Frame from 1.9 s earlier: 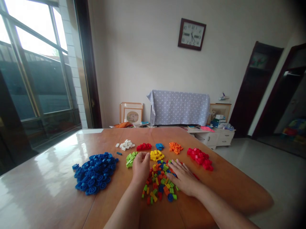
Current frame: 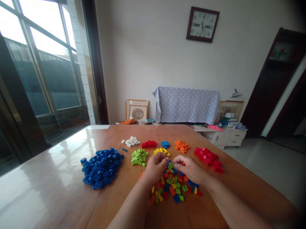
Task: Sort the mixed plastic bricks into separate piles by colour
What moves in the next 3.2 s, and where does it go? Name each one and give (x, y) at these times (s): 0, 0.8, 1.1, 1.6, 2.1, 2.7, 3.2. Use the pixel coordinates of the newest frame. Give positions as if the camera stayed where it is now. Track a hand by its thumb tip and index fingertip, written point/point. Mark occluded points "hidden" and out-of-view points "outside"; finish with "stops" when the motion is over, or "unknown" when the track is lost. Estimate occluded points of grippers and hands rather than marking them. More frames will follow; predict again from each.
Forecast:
left hand: (169, 160)/(168, 161) (139, 147)/(140, 149) (129, 148)/(129, 149) (127, 148)/(128, 150) (130, 148)/(130, 149) (132, 149)/(132, 149) (132, 149)/(132, 150)
right hand: (175, 165)/(174, 167) (165, 157)/(167, 160) (153, 159)/(158, 164) (150, 161)/(152, 165) unknown

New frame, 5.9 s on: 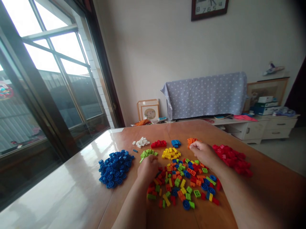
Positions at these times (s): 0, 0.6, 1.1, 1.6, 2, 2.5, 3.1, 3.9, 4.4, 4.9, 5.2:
small red brick: hidden hidden hidden hidden hidden (173, 157) (154, 142) (162, 140) hidden hidden hidden
right hand: (191, 147)/(191, 150) (195, 159)/(193, 159) (200, 167)/(200, 166) (198, 169)/(199, 167) (192, 162)/(195, 160) (179, 155)/(181, 155) (185, 149)/(186, 154) (187, 147)/(189, 151) (190, 147)/(193, 152) (197, 157)/(197, 160) (194, 160)/(194, 161)

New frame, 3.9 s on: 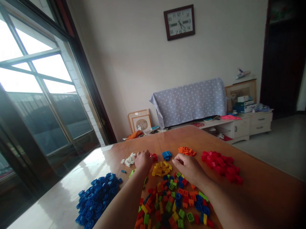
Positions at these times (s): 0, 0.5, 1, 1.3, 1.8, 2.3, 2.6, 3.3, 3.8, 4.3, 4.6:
left hand: (152, 156)/(150, 157) (144, 160)/(144, 163) (146, 174)/(147, 175) (145, 175)/(147, 175) (144, 176)/(146, 176) (146, 174)/(146, 177) (145, 175)/(146, 177) (141, 177)/(142, 178) (144, 178)/(146, 179) (135, 167)/(136, 166) (125, 165)/(126, 166)
right hand: (175, 161)/(178, 166) (179, 160)/(182, 165) (188, 171)/(188, 174) (185, 174)/(185, 175) (194, 178)/(194, 176) (183, 182)/(184, 180) (187, 179)/(186, 178) (187, 180)/(185, 177) (187, 186)/(187, 185) (179, 170)/(182, 171) (173, 169)/(176, 171)

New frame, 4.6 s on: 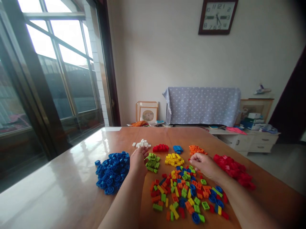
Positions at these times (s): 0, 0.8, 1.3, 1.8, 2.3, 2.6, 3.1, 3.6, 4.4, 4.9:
round blue piece: hidden hidden hidden hidden hidden hidden hidden (183, 166) (140, 147) hidden
left hand: (145, 147)/(145, 148) (139, 147)/(140, 148) (137, 146)/(138, 147) (151, 149)/(151, 149) (170, 173)/(174, 174) (171, 173)/(174, 174) (169, 169)/(173, 172) (170, 170)/(173, 171) (140, 146)/(141, 147) unknown
right hand: (191, 161)/(192, 163) (165, 149)/(162, 148) (162, 151)/(160, 151) (178, 157)/(176, 159) (187, 169)/(184, 171) (187, 167)/(184, 169) (187, 165)/(185, 167) (182, 167)/(184, 168) (186, 162)/(184, 161) (195, 156)/(194, 156)

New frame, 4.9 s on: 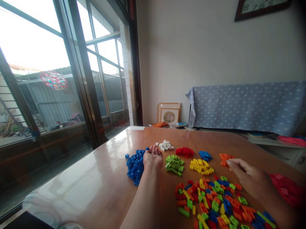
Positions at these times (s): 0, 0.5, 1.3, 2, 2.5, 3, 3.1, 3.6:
right hand: (230, 165)/(229, 165) (233, 167)/(231, 167) (225, 179)/(232, 183) (210, 174)/(208, 172) (220, 169)/(218, 169) (225, 167)/(223, 166) (225, 167)/(222, 166) (223, 176)/(222, 177)

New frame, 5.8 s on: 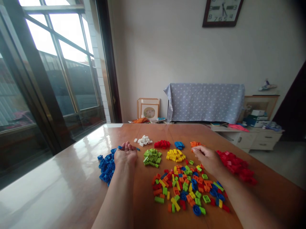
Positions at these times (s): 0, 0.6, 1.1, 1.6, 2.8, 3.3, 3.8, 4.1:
small yellow brick: hidden hidden hidden hidden hidden (175, 167) (181, 156) (181, 156)
right hand: (195, 150)/(194, 154) (192, 152)/(191, 157) (181, 162)/(179, 162) (175, 171)/(172, 166) (180, 166)/(176, 165) (177, 167)/(176, 166) (181, 157)/(181, 155) (182, 157)/(180, 154)

